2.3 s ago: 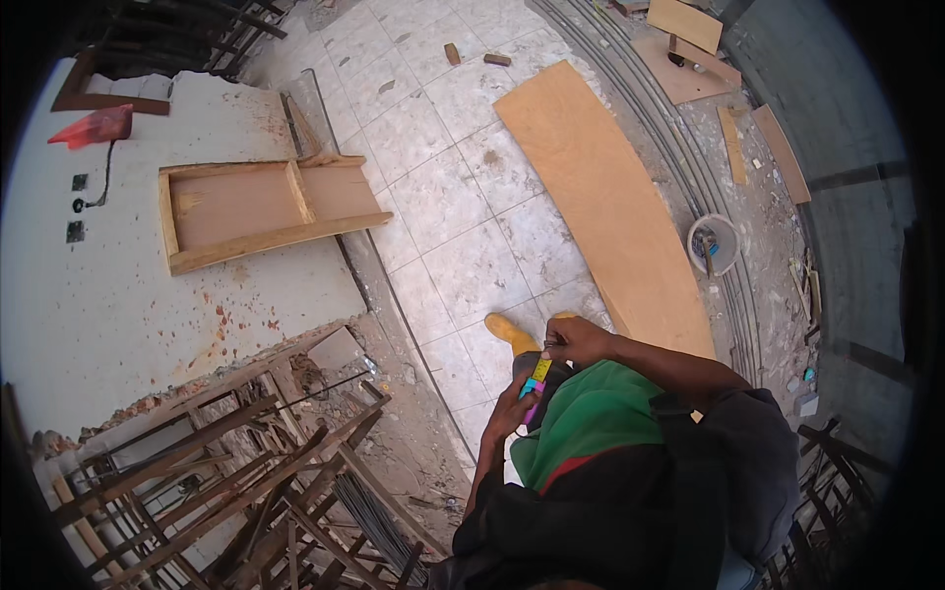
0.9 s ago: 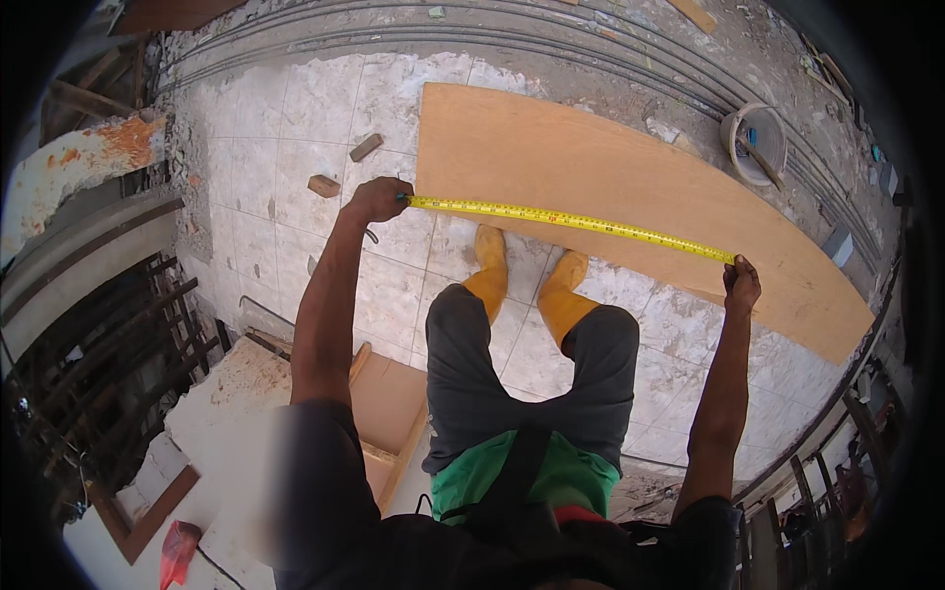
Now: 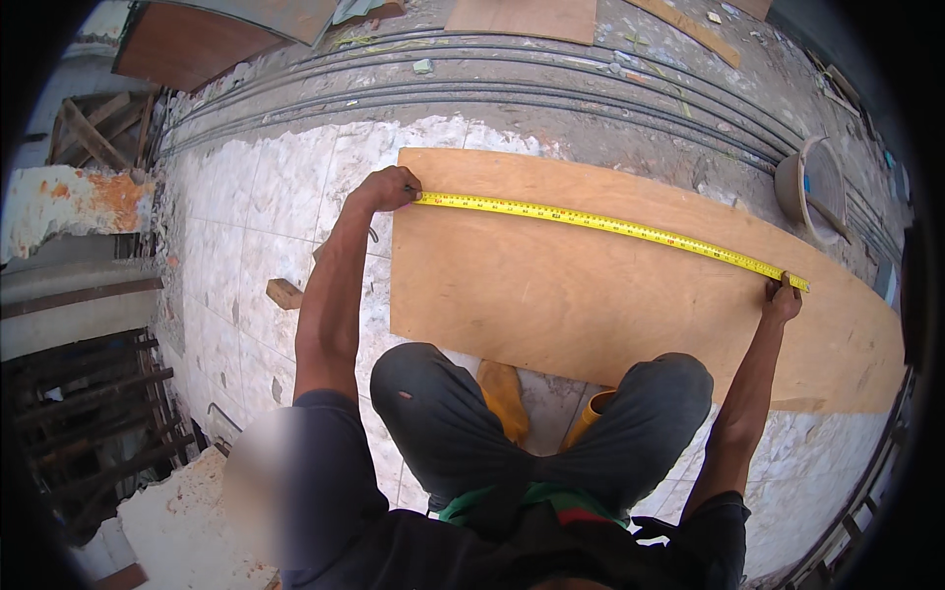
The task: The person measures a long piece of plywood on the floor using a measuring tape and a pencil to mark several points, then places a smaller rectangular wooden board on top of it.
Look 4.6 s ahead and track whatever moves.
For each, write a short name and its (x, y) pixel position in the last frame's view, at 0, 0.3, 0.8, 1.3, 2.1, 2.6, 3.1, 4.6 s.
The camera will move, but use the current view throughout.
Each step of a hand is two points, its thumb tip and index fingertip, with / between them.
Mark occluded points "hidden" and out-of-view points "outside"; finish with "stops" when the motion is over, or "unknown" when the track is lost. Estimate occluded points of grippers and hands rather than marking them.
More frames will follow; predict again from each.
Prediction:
pink and teal tape measure with yellow blade: (412, 193) (386, 187) (398, 174) stops
left hand: (416, 198)/(417, 193) (391, 192)/(393, 187) (403, 177)/(401, 173) stops
right hand: (784, 273)/(786, 273) (810, 297)/(804, 302) (785, 253)/(781, 253) (803, 269)/(797, 271) (789, 258)/(781, 266) (794, 253)/(785, 263) (800, 264)/(791, 273) (803, 261)/(798, 268)

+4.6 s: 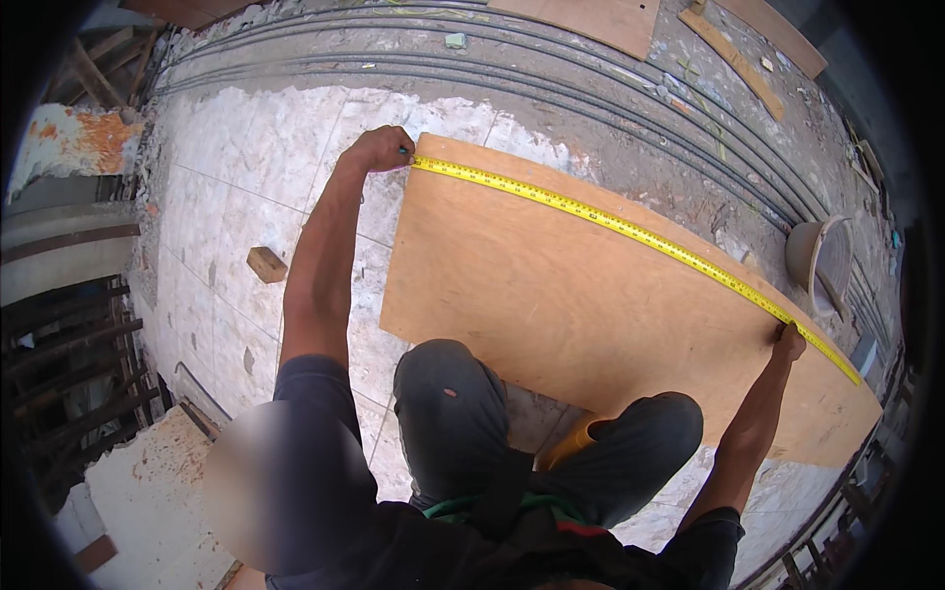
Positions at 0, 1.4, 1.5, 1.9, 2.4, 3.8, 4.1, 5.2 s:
pink and teal tape measure with yellow blade: (408, 155) (406, 156) (406, 155) (406, 153) (404, 153) (467, 244) (407, 390) outside
left hand: (411, 160)/(408, 154) (410, 163)/(411, 156) (410, 162)/(411, 157) (407, 162)/(410, 156) (394, 161)/(391, 159) (436, 243)/(430, 243) (392, 372)/(397, 365) (484, 578)/(479, 584)
right hand: (794, 320)/(788, 324) (791, 325)/(782, 328) (790, 325)/(782, 327) (791, 327)/(783, 329) (784, 327)/(777, 328) (778, 381)/(775, 382) (780, 460)/(778, 456) (802, 448)/(792, 443)

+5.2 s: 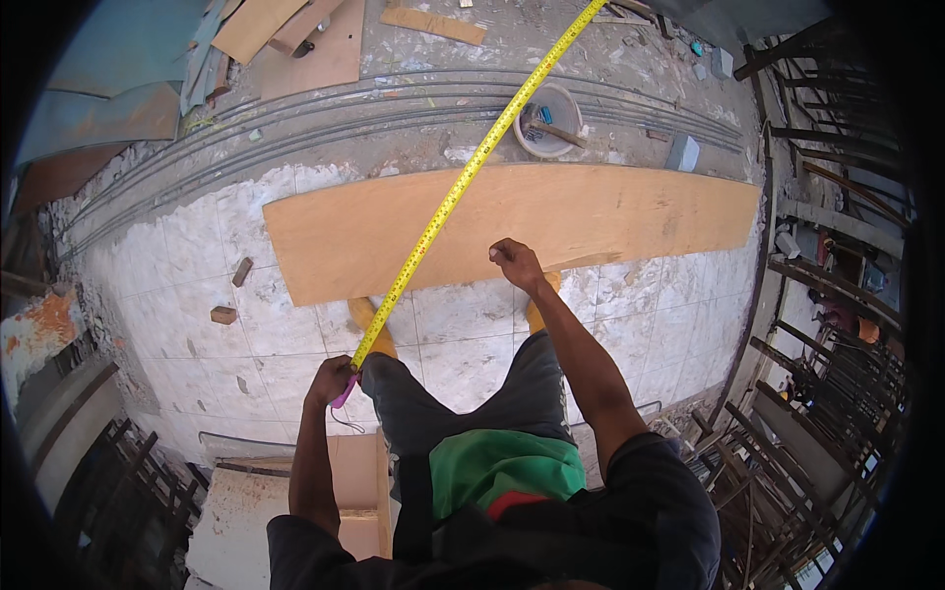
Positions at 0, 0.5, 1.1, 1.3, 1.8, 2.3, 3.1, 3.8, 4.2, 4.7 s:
pink and teal tape measure with yellow blade: (347, 382) (525, 311) (513, 298) (517, 298) (513, 286) (490, 278) (445, 279) stops
left hand: (355, 367)/(358, 374) (515, 294)/(522, 298) (502, 287)/(508, 289) (507, 285)/(513, 287) (505, 271)/(512, 274) (480, 258)/(486, 262) (427, 263)/(434, 262) (423, 270)/(432, 268) (412, 270)/(421, 268) (416, 269)/(424, 267)
right hand: (490, 251)/(492, 251) (559, 167)/(556, 163) (540, 141)/(541, 137) (538, 139)/(542, 138) (536, 131)/(541, 127) (523, 127)/(528, 119) (516, 184)/(518, 181) (510, 193)/(512, 174) stops

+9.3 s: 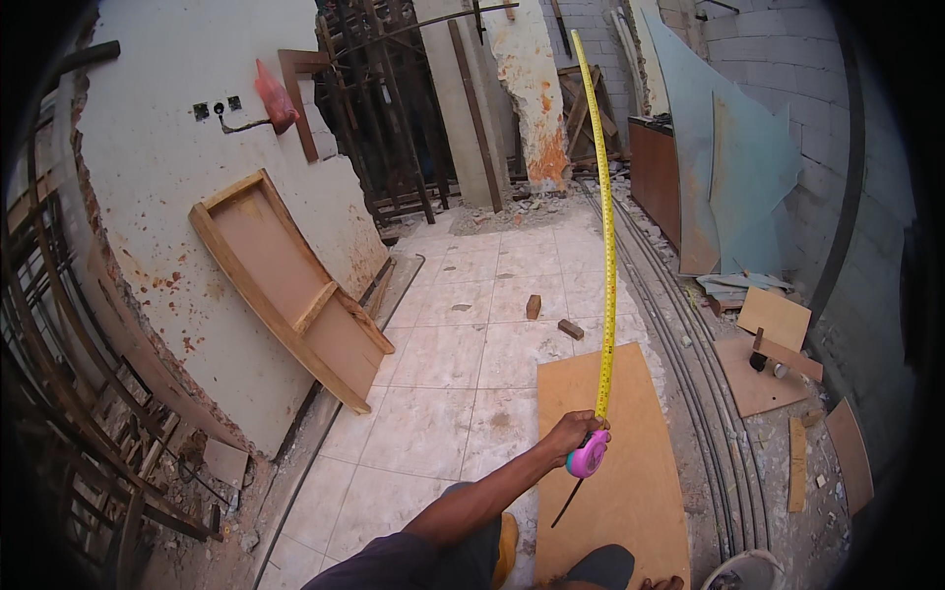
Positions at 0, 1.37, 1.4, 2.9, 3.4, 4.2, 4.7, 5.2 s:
pink and teal tape measure with yellow blade: (588, 453) (558, 478) (558, 479) (597, 448) (607, 416) (622, 419) (607, 415) (641, 455)
left hand: (601, 420)/(606, 428) (576, 482)/(567, 483) (575, 483)/(567, 484) (593, 454)/(599, 453) (608, 419)/(607, 419) (617, 421)/(617, 421) (609, 419)/(610, 421) (641, 470)/(642, 472)
right hand: (652, 578)/(669, 579) outside outside outside outside outside outside (751, 489)/(761, 497)

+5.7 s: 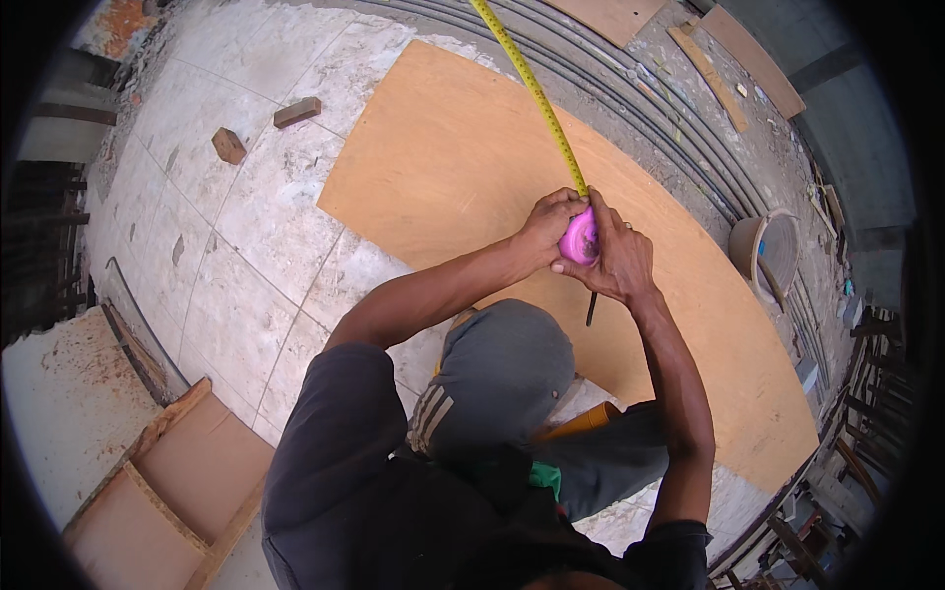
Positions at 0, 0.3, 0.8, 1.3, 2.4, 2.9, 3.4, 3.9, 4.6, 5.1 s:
pink and teal tape measure with yellow blade: (580, 236) (565, 261) (606, 335) (645, 293) (717, 308) (777, 358) (780, 365) (777, 371) (794, 398) (790, 397)
left hand: (587, 199)/(587, 205) (544, 225)/(554, 226) (432, 231)/(440, 232) (496, 127)/(502, 132) (499, 197)/(496, 193) (652, 325)/(669, 293) (686, 341)/(711, 313) (679, 336)/(688, 309) (818, 367)/(805, 363) (799, 356)/(794, 351)
right hand: (554, 271)/(595, 193) (561, 294)/(560, 233) (615, 360)/(592, 316) (653, 315)/(632, 270) (719, 320)/(712, 294) (786, 360)/(779, 347) (786, 367)/(781, 361) (775, 380)/(777, 366) (797, 404)/(798, 393) (793, 404)/(796, 395)

